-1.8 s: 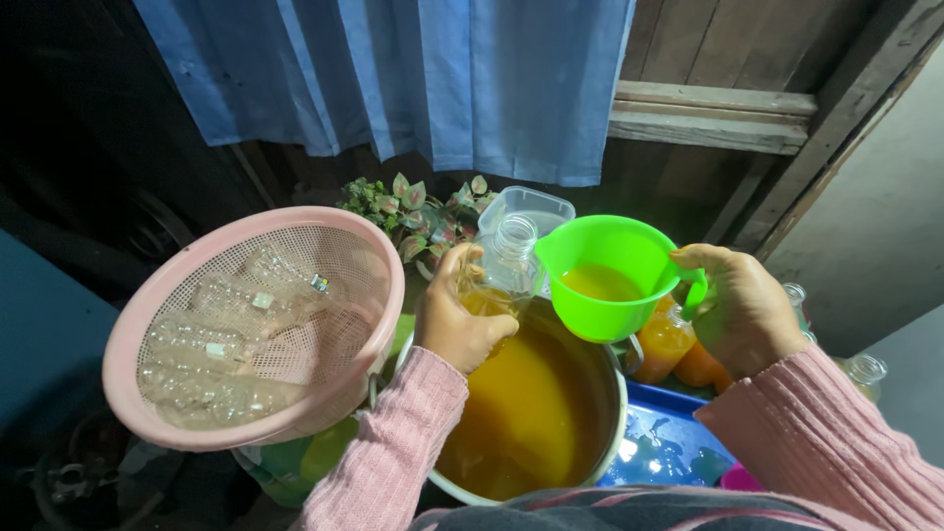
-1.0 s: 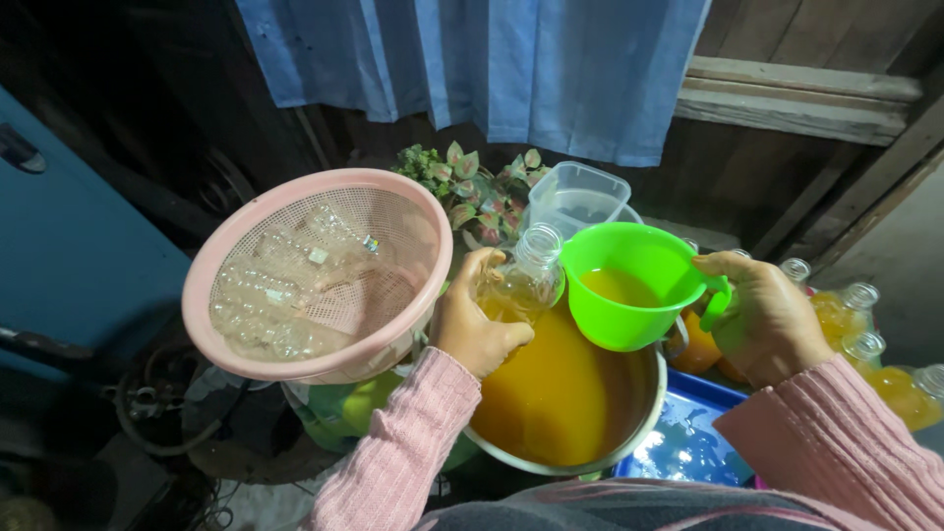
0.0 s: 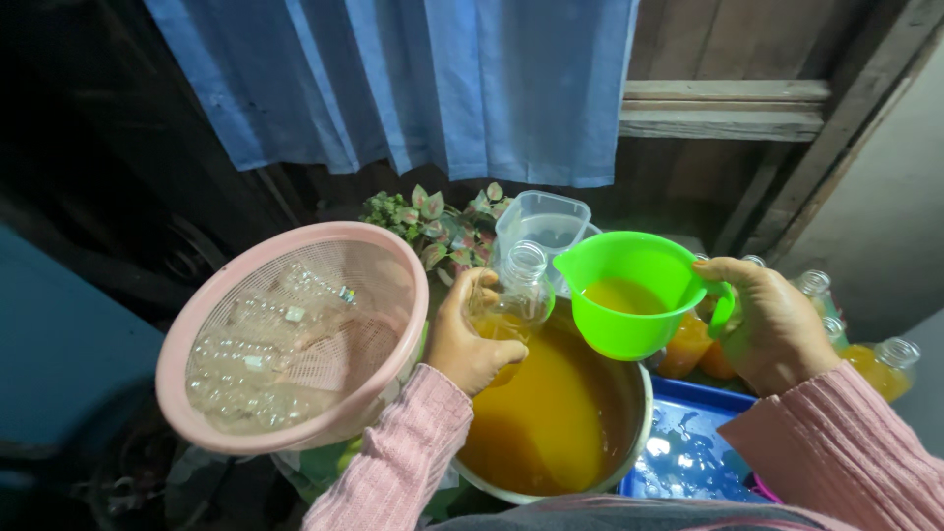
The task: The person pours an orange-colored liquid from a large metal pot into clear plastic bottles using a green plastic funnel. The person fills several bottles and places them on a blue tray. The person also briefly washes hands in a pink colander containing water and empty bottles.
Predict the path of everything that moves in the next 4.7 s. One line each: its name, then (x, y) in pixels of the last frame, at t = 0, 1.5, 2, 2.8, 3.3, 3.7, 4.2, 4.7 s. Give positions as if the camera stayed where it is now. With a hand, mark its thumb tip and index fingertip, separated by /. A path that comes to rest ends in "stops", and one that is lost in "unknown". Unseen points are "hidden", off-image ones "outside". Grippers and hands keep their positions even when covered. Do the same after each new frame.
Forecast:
green plastic measuring cup: (630, 294) (623, 341) (664, 351) (639, 366) (616, 335) (617, 318) (623, 309) (612, 316)
clear plastic bottle: (512, 302) (527, 305) (547, 309) (548, 318) (528, 306) (525, 295) (526, 292) (532, 298)
left hand: (524, 345)/(499, 279) (507, 342)/(534, 286) (537, 352)/(553, 290) (530, 359)/(554, 297) (518, 338)/(538, 285) (515, 329)/(537, 271) (513, 322)/(533, 266) (507, 332)/(538, 272)
right hand: (702, 264)/(701, 263) (716, 368)/(743, 363) (789, 372)/(801, 362) (763, 413)/(789, 404) (722, 355)/(744, 353) (718, 327)/(748, 325) (721, 307)/(744, 306) (705, 297)/(727, 299)

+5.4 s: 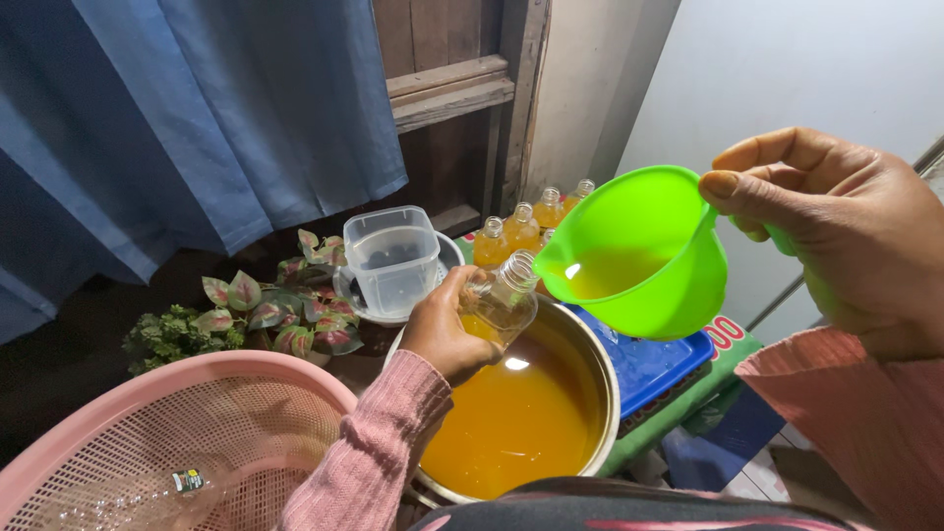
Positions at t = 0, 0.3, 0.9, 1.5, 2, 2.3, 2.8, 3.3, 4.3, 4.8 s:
right hand: (715, 182)/(716, 175) (710, 186)/(711, 180) (705, 189)/(707, 179) (694, 187)/(691, 175) (690, 188)/(688, 176) (688, 190)/(686, 178) (689, 194)/(685, 182) (690, 192)/(685, 179) (684, 197)/(682, 183) (684, 199)/(680, 187)

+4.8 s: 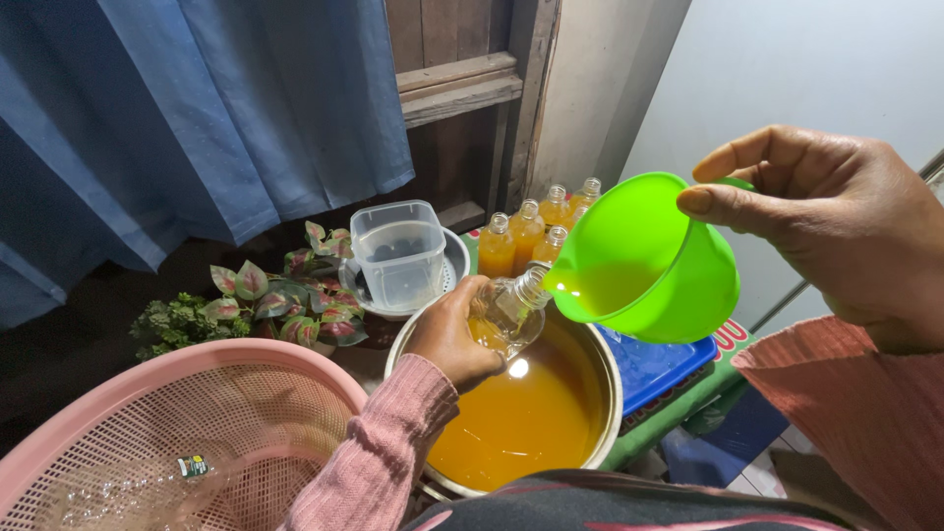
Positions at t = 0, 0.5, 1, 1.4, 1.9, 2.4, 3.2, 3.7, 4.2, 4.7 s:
clear plastic bottle: (504, 314) (506, 314) (507, 313) (508, 316) (511, 318) (513, 321) (511, 325) (510, 327) stops
left hand: (500, 356)/(489, 284) (503, 356)/(492, 285) (505, 356)/(497, 286) (507, 359)/(499, 288) (508, 362)/(498, 289) (509, 359)/(498, 291) (513, 363)/(498, 300) (511, 365)/(497, 300) (509, 368)/(497, 303) (507, 375)/(499, 309)
right hand: (696, 195)/(692, 183) (702, 195)/(696, 185) (702, 198)/(694, 186) (701, 199)/(691, 188) (698, 204)/(688, 193) (695, 205)/(688, 193) (688, 207)/(677, 194) (680, 209)/(675, 195) (682, 215)/(671, 198) (667, 218)/(666, 198)

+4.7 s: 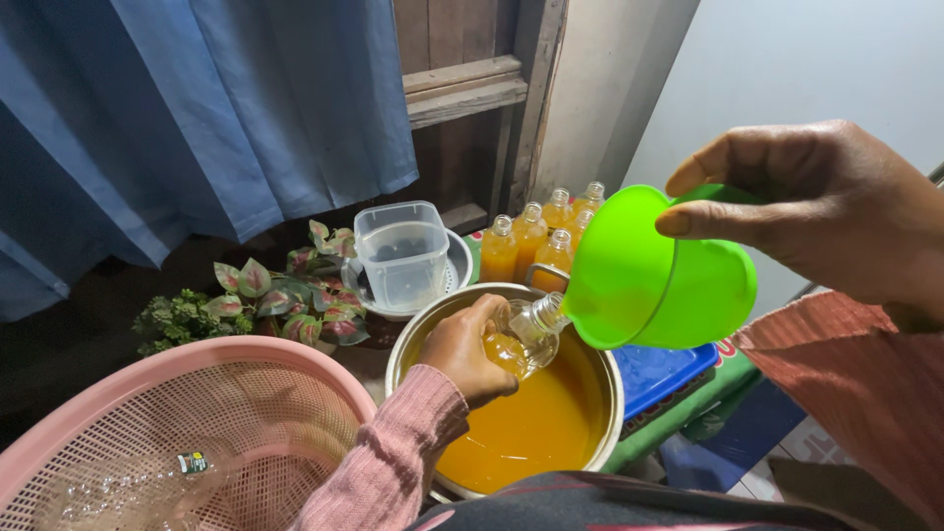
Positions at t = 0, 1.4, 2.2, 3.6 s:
green plastic measuring cup: (661, 268) (642, 283) (543, 372) (613, 285)
clear plastic bottle: (519, 336) (516, 346) (456, 327) (467, 334)
left hand: (511, 379)/(503, 312) (508, 389)/(500, 320) (469, 357)/(439, 299) (477, 365)/(453, 306)
right hand: (675, 225)/(674, 205) (633, 258)/(635, 218) (554, 390)/(554, 367) (706, 241)/(683, 236)

